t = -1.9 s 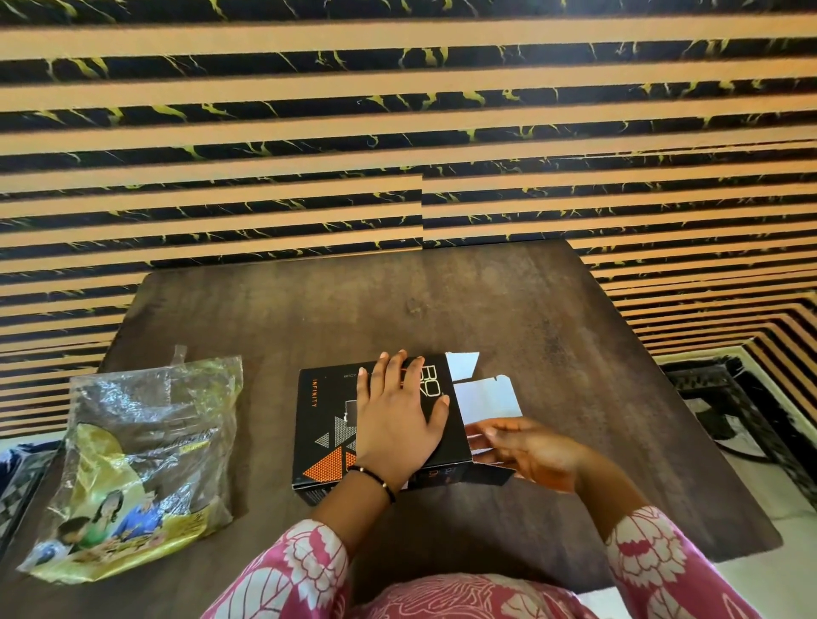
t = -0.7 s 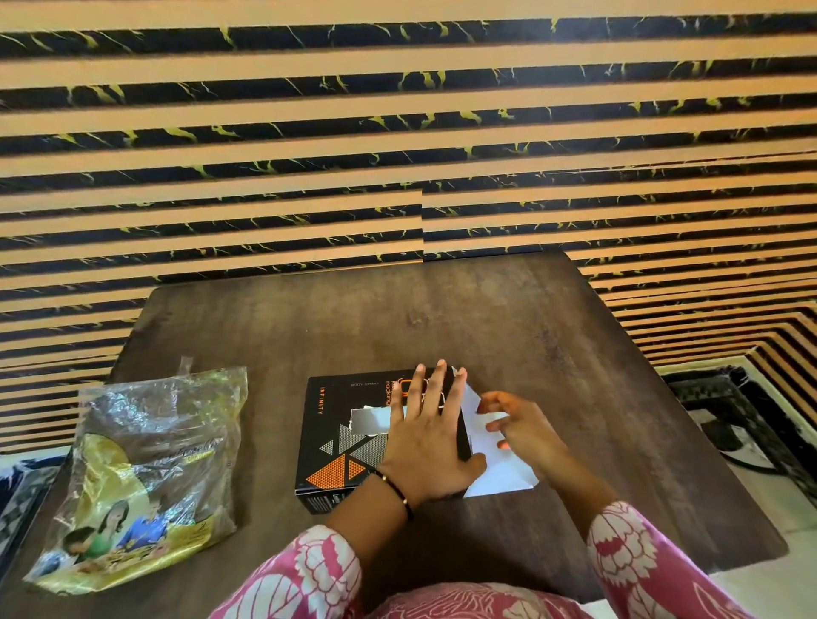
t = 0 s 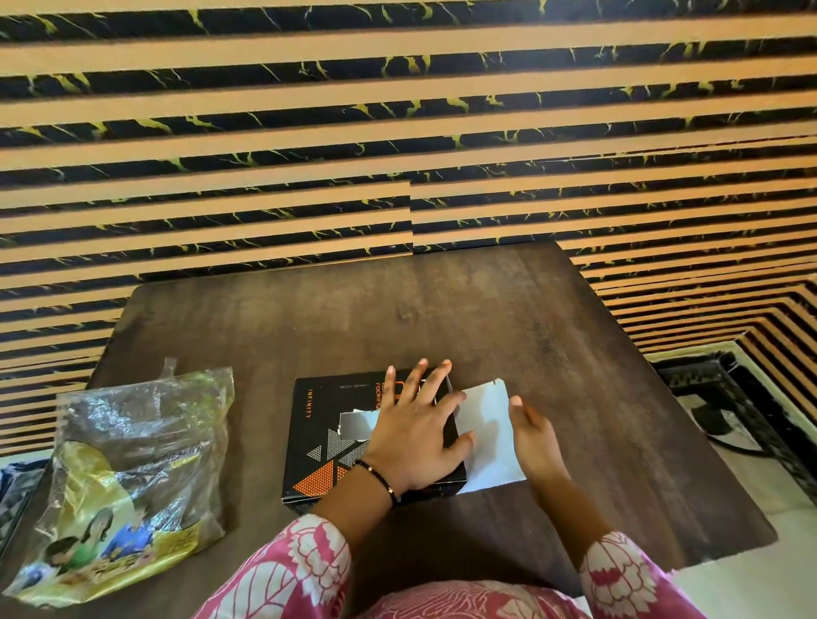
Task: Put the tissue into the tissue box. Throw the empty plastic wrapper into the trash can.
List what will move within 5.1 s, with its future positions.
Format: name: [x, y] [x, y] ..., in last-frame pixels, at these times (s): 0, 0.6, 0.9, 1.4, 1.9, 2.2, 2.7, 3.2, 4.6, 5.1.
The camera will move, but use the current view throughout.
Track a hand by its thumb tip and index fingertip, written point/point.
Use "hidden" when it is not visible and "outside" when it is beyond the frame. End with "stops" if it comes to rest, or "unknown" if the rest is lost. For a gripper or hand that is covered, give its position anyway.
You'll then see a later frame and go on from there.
black tissue box with orange triangles: [371, 438] [373, 438] [373, 438] [371, 439] [371, 436] [378, 436] [398, 388] [395, 295] [391, 263] [391, 263]
clear and yellow plastic wrapper: [133, 481] [133, 481] [133, 481] [133, 481] [133, 481] [133, 481] [133, 481] [133, 481] [133, 481] [207, 439]
left hand: [472, 431]/[463, 390] [458, 418]/[452, 378] [455, 411]/[444, 364] [450, 399]/[443, 363] [405, 392]/[391, 355] [328, 423]/[299, 392] [362, 368]/[327, 337] [364, 277]/[335, 254] [317, 375]/[279, 350] [311, 442]/[254, 425]
right hand: [513, 398]/[494, 407] [463, 409]/[458, 391] [469, 411]/[464, 385] [444, 418]/[436, 391] [441, 425]/[440, 392] [442, 427]/[450, 391] [457, 368]/[459, 337] [442, 275]/[443, 256] [414, 390]/[401, 376] [437, 438]/[413, 427]

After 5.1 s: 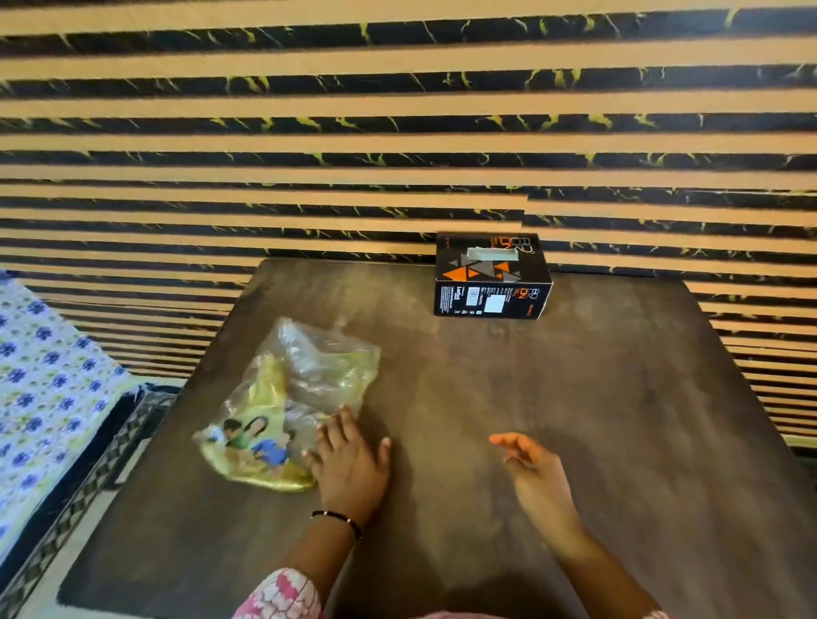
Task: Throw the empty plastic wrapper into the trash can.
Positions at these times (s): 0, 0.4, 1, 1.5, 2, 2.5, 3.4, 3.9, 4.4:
clear and yellow plastic wrapper: [294, 405] [470, 402] [470, 399] [464, 404] [483, 403] [485, 434] [528, 442] [678, 512] outside
left hand: [385, 433]/[339, 404] [490, 510]/[492, 448] [434, 454]/[407, 410] [470, 435]/[464, 427] [487, 443]/[490, 417] [522, 459]/[498, 376] [544, 462]/[535, 427] [764, 591]/[730, 494] outside
right hand: [510, 465]/[489, 447] [528, 467]/[519, 440] [521, 449]/[537, 413] [453, 486]/[448, 440] [493, 427]/[510, 372] [504, 467]/[478, 426] [542, 480]/[542, 423] [721, 566]/[731, 521] outside

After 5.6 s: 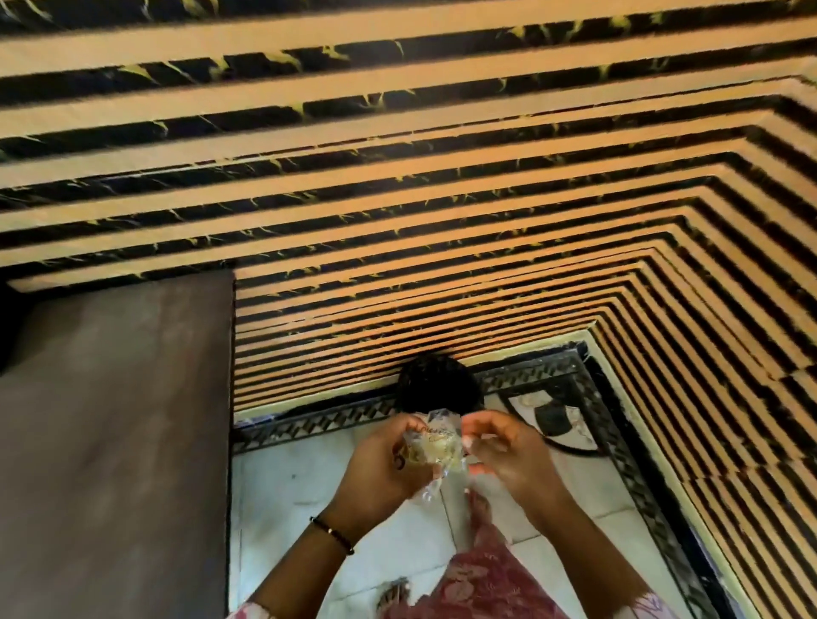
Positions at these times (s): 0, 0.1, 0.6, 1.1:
clear and yellow plastic wrapper: [434, 447] [448, 420] [463, 377] [438, 392]
left hand: [445, 469]/[434, 442] [457, 442]/[447, 414] [472, 382]/[454, 364] [434, 406]/[427, 392]
right hand: [463, 443]/[461, 427] [466, 416]/[470, 396] [483, 368]/[483, 367] [449, 394]/[449, 398]

